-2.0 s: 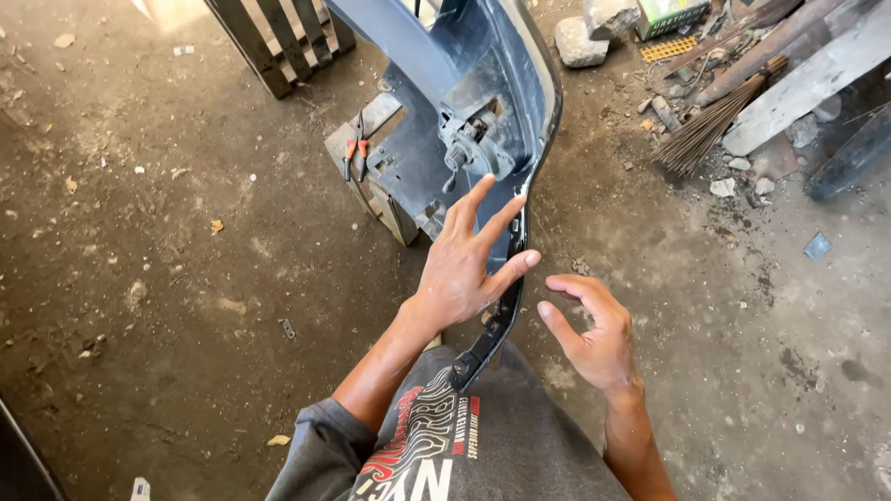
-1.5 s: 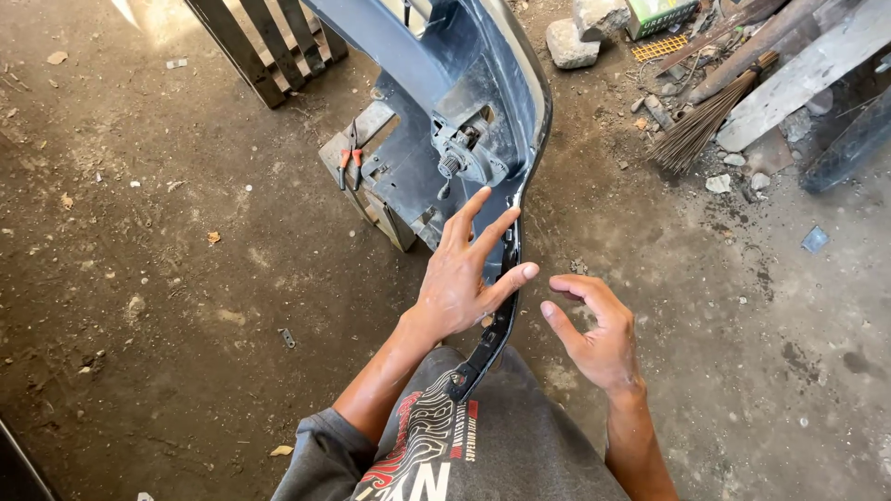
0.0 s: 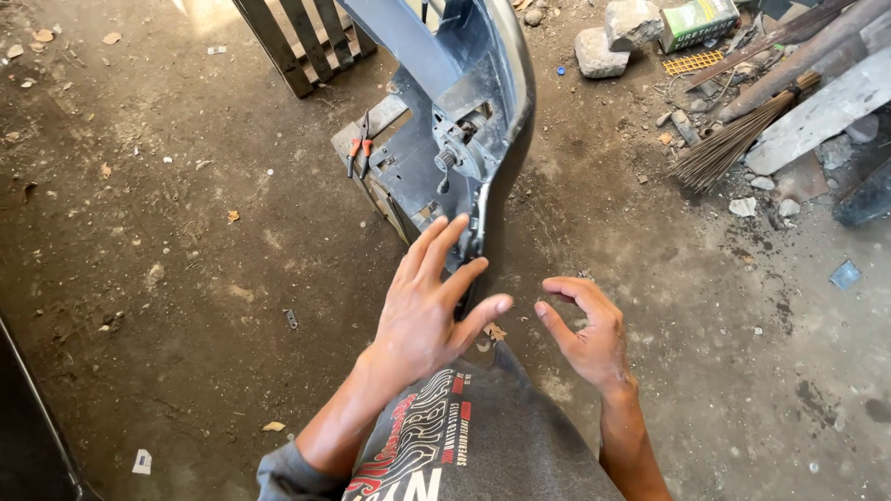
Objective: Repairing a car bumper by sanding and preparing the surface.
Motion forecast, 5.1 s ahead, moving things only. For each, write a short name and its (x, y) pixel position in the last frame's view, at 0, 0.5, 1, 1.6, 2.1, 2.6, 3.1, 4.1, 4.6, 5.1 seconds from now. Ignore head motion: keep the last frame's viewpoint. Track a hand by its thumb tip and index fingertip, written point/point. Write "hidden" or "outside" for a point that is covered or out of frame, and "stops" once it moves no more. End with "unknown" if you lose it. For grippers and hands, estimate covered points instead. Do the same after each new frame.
left hand: (507, 309)/(480, 257) (685, 272)/(683, 282) (661, 157)/(641, 171) outside outside outside outside outside outside outside
right hand: (540, 306)/(549, 283) (677, 285)/(694, 265) (666, 168)/(665, 159) outside outside outside outside outside outside outside

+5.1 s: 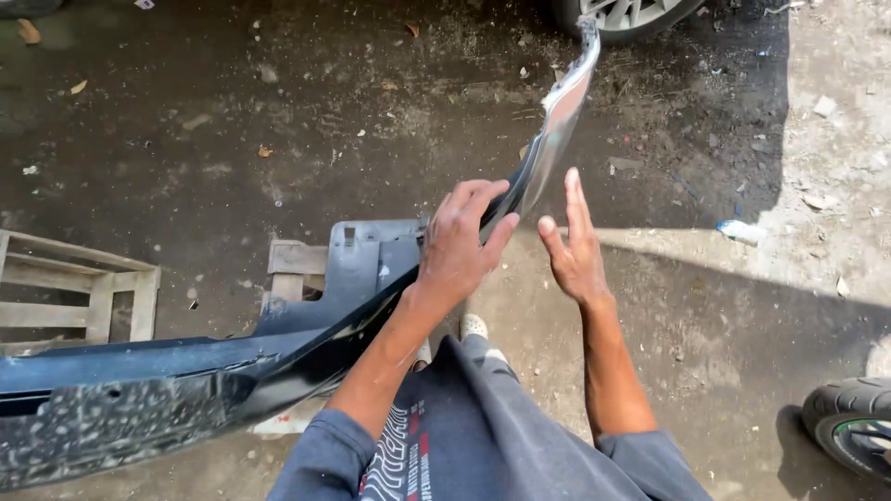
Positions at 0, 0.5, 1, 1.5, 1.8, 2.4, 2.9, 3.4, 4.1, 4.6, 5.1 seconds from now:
left hand: (511, 213)/(501, 181) (543, 164)/(534, 148) (542, 159)/(536, 138) (543, 158)/(534, 139) (541, 156)/(530, 136) (540, 154)/(529, 135) (539, 155)/(528, 136) (537, 157)/(527, 136) (536, 181)/(527, 153) (531, 203)/(519, 167) (531, 208)/(517, 175)
right hand: (543, 219)/(575, 173) (569, 134)/(594, 86) (558, 171)/(570, 106) (570, 107)/(582, 73) (567, 110)/(578, 76) (565, 111)/(580, 77) (565, 109)/(577, 71) (565, 113)/(597, 82) (572, 113)/(594, 89) (567, 124)/(584, 108) (567, 139)/(604, 101)

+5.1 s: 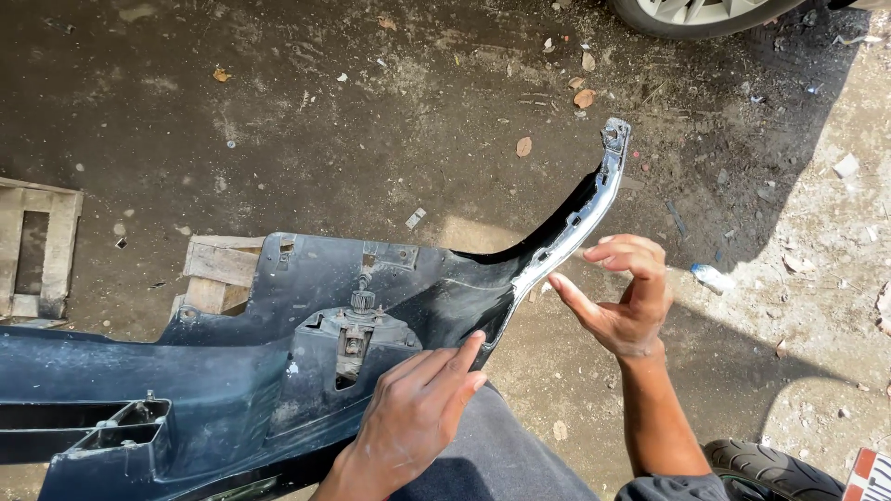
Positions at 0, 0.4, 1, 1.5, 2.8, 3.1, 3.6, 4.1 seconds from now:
left hand: (481, 382)/(476, 332) (481, 362)/(479, 322) (490, 337)/(487, 300) (498, 342)/(494, 302) (491, 336)/(485, 297) (495, 338)/(489, 299) (497, 337)/(494, 299) (485, 338)/(477, 299)
right hand: (555, 275)/(609, 261) (560, 284)/(633, 263) (579, 269)/(663, 236) (544, 282)/(629, 250) (528, 269)/(640, 238) (521, 275)/(635, 233) (522, 275)/(636, 225) (537, 300)/(563, 288)

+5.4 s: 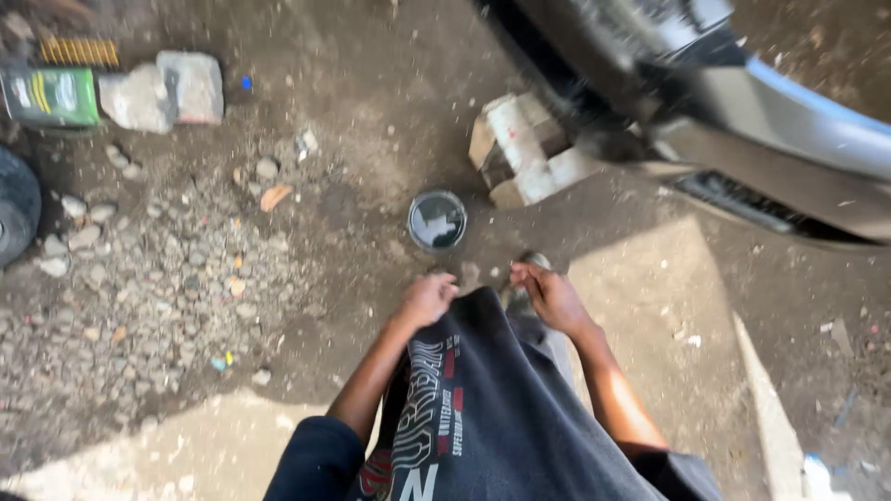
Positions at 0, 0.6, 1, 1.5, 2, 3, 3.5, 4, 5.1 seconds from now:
left hand: (455, 287)/(451, 284) (388, 248)/(388, 242) (305, 152)/(309, 147) (272, 68)/(277, 70) outside outside outside outside outside
right hand: (526, 276)/(517, 271) (435, 235)/(433, 220) (339, 146)/(342, 133) (308, 68)/(314, 61) outside outside outside outside outside

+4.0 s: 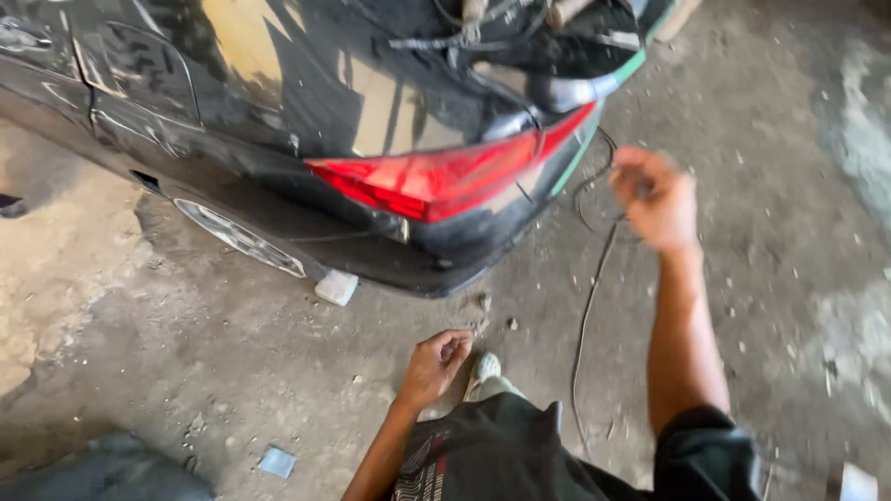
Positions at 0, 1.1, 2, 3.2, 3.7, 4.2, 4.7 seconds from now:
dark gray sandpaper sheet: hidden (622, 485) outside outside outside outside outside
left hand: (469, 347)/(467, 336) (620, 481)/(615, 464) outside outside outside outside outside
right hand: (619, 176)/(620, 158) outside/(650, 488) outside outside outside outside outside

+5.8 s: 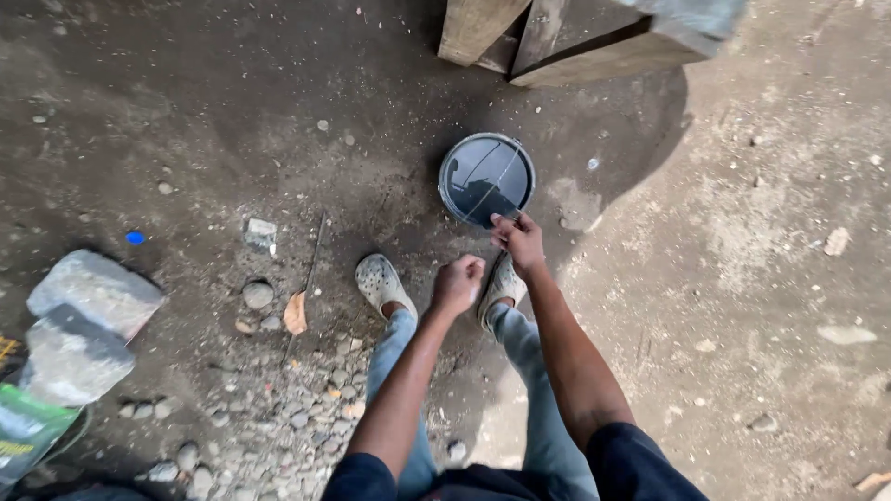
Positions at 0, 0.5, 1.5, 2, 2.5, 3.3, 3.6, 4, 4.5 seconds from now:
dark gray sandpaper sheet: (493, 210) (491, 203) (489, 231) (480, 341) (484, 333) (763, 302) outside outside (871, 199)
left hand: (481, 261)/(481, 263) (466, 202)/(462, 200) (478, 223)/(484, 230) (466, 336)/(461, 317) (461, 288)/(474, 287) (729, 363)/(735, 333) outside outside/(845, 43) outside/(814, 58)
right hand: (500, 222)/(502, 219) (487, 218)/(495, 194) (513, 240)/(510, 231) (486, 362)/(497, 353) (496, 384)/(499, 370) (765, 315)/(789, 272) outside outside (806, 179)/outside

